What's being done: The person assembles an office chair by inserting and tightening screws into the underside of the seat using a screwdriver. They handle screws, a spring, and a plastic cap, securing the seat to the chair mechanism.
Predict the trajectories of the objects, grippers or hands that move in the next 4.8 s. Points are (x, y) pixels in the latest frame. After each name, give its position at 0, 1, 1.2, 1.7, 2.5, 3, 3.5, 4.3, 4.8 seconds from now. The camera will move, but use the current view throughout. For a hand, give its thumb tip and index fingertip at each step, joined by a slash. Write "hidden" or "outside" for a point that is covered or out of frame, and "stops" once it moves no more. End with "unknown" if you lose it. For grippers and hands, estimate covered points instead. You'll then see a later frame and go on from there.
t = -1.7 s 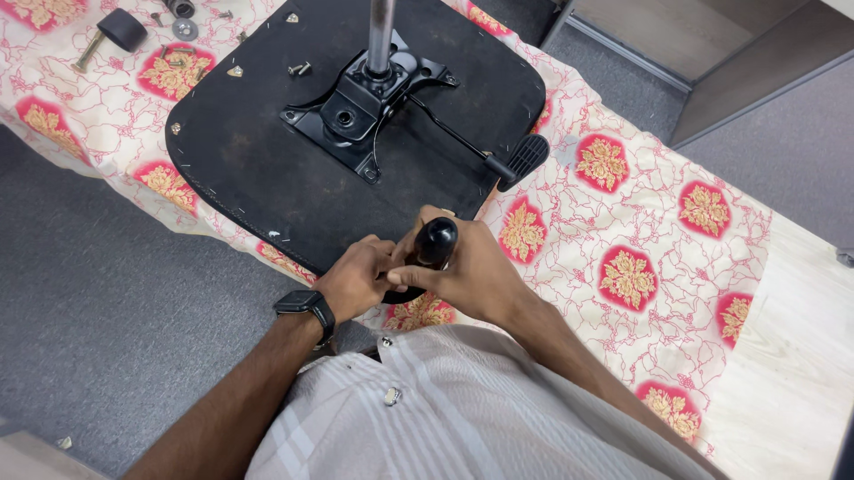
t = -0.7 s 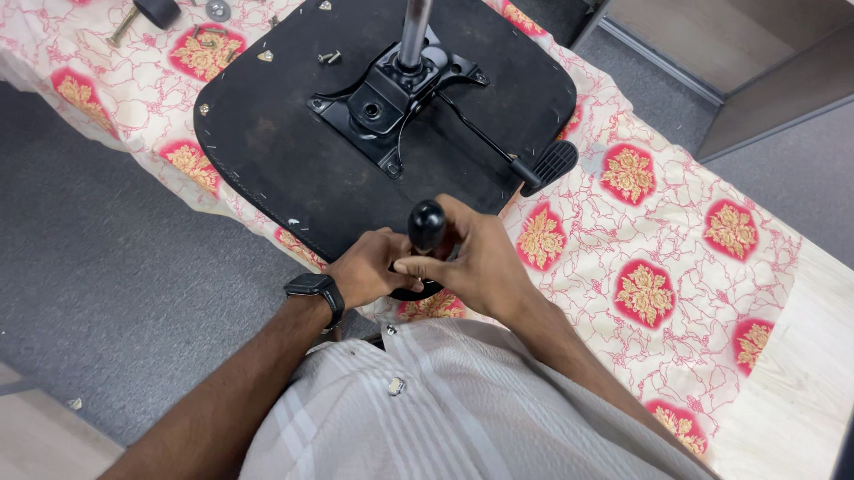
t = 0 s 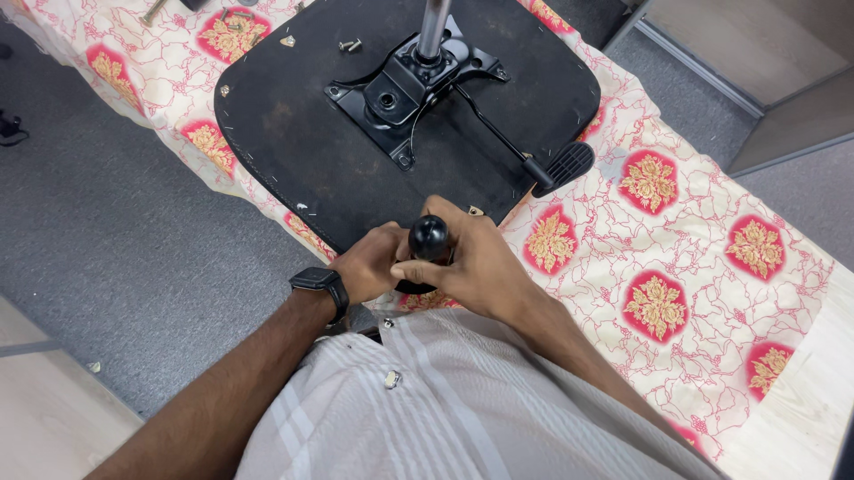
black-handled screwdriver: (428, 240) (453, 233) (460, 238) (447, 230) (411, 215) (413, 212) (413, 218) (403, 233) (409, 243)
left hand: (418, 268)/(418, 261) (412, 287)/(415, 258) (416, 277)/(417, 259) (412, 272)/(416, 259) (412, 262)/(404, 261) (415, 256)/(405, 257) (417, 258)/(401, 265) (400, 260)/(393, 260) (409, 270)/(393, 268)
right hand: (405, 273)/(431, 250) (414, 282)/(427, 253) (409, 284)/(436, 250) (411, 265)/(428, 245) (395, 256)/(397, 226) (392, 249)/(395, 221) (392, 259)/(394, 232) (370, 266)/(412, 243) (387, 269)/(415, 251)

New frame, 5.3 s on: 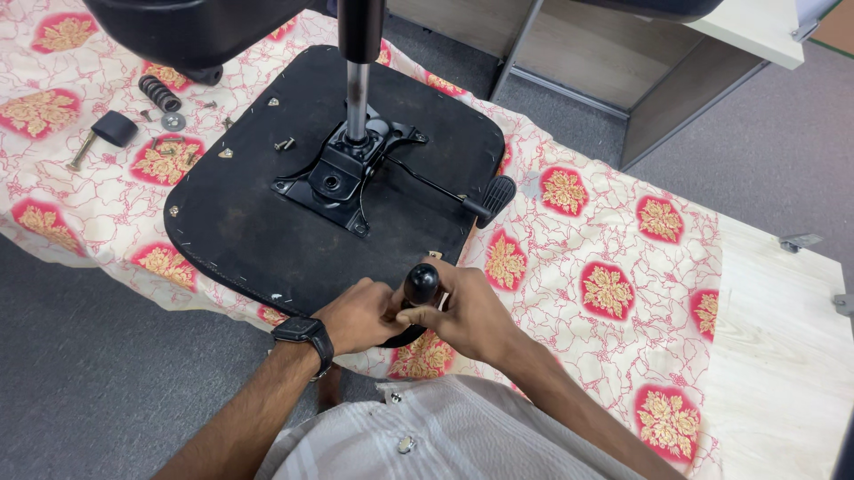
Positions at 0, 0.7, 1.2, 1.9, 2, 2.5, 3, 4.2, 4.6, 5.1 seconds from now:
black-handled screwdriver: (420, 287) (421, 278) (428, 277) (429, 281) (422, 276) (415, 269) (417, 272) (414, 278) (404, 293) (412, 284)
right hand: (401, 319)/(403, 303) (391, 308)/(425, 288) (403, 305)/(415, 288) (391, 313)/(403, 299) (397, 311)/(397, 294) (390, 303)/(387, 288) (392, 304)/(391, 292) (389, 310)/(404, 295) (388, 321)/(408, 300) (391, 315)/(388, 295)

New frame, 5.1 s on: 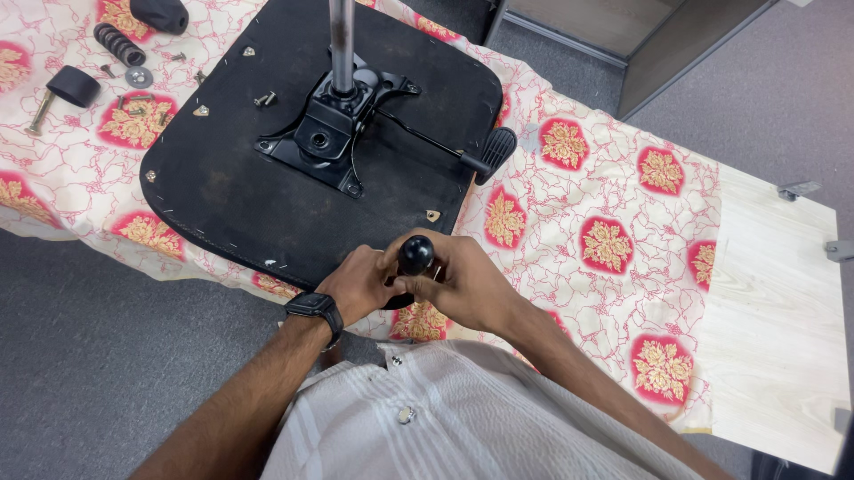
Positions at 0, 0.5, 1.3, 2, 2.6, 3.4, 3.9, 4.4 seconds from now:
black-handled screwdriver: (415, 256) (416, 248) (418, 231) (403, 248) (391, 235) (395, 243) (406, 230) (396, 227)
left hand: (400, 288)/(386, 291) (403, 290)/(390, 287) (407, 280)/(398, 278) (404, 274)/(391, 282) (407, 281)/(400, 276) (403, 275)/(402, 278) (404, 278)/(397, 273) (408, 277)/(402, 265)
right hand: (395, 288)/(390, 268) (401, 281)/(396, 265) (401, 260)/(406, 246) (387, 277)/(412, 255) (387, 268)/(394, 245) (380, 272)/(409, 249) (379, 262)/(400, 243) (384, 264)/(399, 243)

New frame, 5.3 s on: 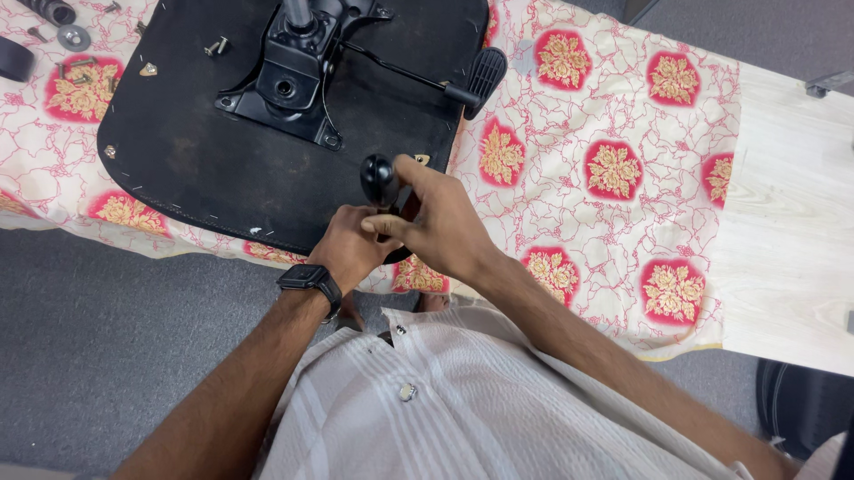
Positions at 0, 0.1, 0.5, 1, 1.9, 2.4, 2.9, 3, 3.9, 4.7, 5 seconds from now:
black-handled screwdriver: (379, 184) (378, 177) (388, 175) (392, 184) (387, 191) (368, 189) (370, 189) (375, 193) (385, 194) (386, 202) (393, 202)
left hand: (401, 238)/(390, 234) (401, 239)/(385, 235) (400, 236)/(395, 227) (399, 241)/(391, 233) (398, 236)/(391, 236) (392, 240)/(379, 227) (398, 237)/(387, 235) (397, 236)/(391, 233) (397, 240)/(389, 242) (396, 240)/(384, 249) (397, 242)/(389, 249)
right hand: (365, 227)/(394, 200) (373, 221)/(377, 192) (368, 219)/(390, 179) (368, 228)/(396, 190) (365, 233)/(389, 203) (357, 229)/(369, 209) (362, 228)/(369, 205) (363, 233)/(389, 206) (369, 235)/(399, 209) (368, 244)/(378, 220) (372, 246)/(401, 216)

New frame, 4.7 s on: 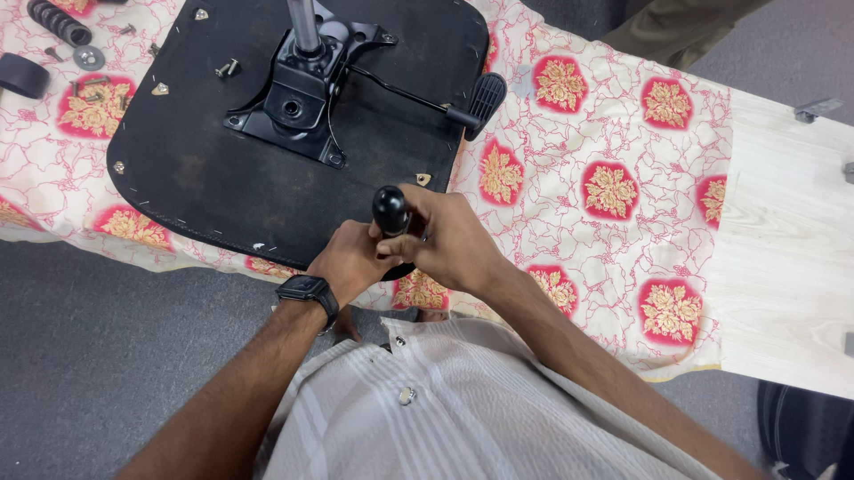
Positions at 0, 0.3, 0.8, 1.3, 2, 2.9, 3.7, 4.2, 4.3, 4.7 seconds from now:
black-handled screwdriver: (391, 213) (397, 213) (411, 207) (383, 217) (383, 215) (387, 227) (387, 218) (401, 217) (405, 219) (412, 205)
left hand: (398, 252)/(385, 261) (399, 254)/(391, 261) (401, 252)/(398, 246) (392, 245)/(389, 254) (395, 258)/(386, 258) (397, 243)/(389, 252) (400, 248)/(388, 251) (401, 248)/(385, 255) (403, 250)/(388, 250) (399, 252)/(387, 247)
right hand: (372, 253)/(382, 231) (375, 256)/(404, 228) (377, 241)/(411, 220) (361, 256)/(397, 220) (376, 251)/(381, 215) (387, 249)/(379, 221) (391, 244)/(379, 221) (388, 253)/(381, 225) (401, 248)/(388, 224) (396, 235)/(401, 210)

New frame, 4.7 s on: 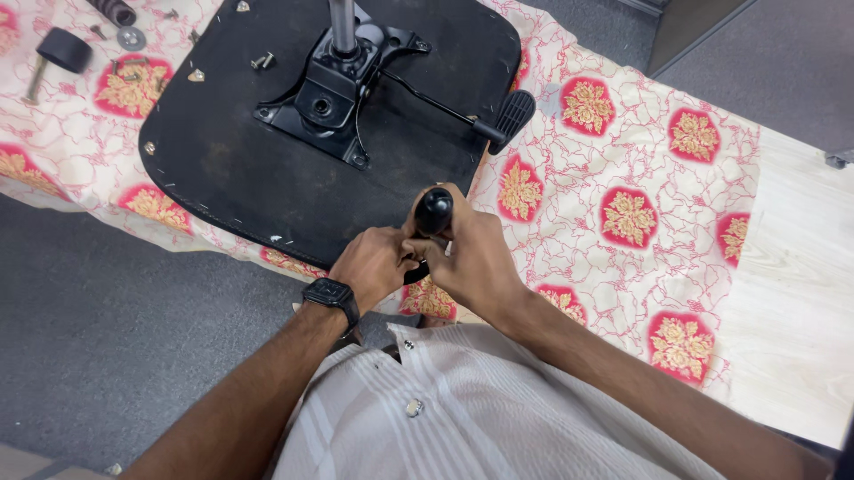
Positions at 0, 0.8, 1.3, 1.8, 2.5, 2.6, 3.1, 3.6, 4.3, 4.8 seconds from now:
black-handled screwdriver: (432, 215) (420, 221) (428, 223) (429, 242) (417, 237) (422, 216) (436, 218) (429, 231) (427, 222) (426, 204)
right hand: (414, 242)/(421, 219) (410, 248)/(412, 226) (438, 249)/(408, 226) (420, 261)/(415, 234) (413, 257)/(406, 232) (406, 247)/(412, 227) (433, 247)/(423, 226) (421, 260)/(418, 231) (422, 248)/(424, 218) (417, 239)/(422, 219)

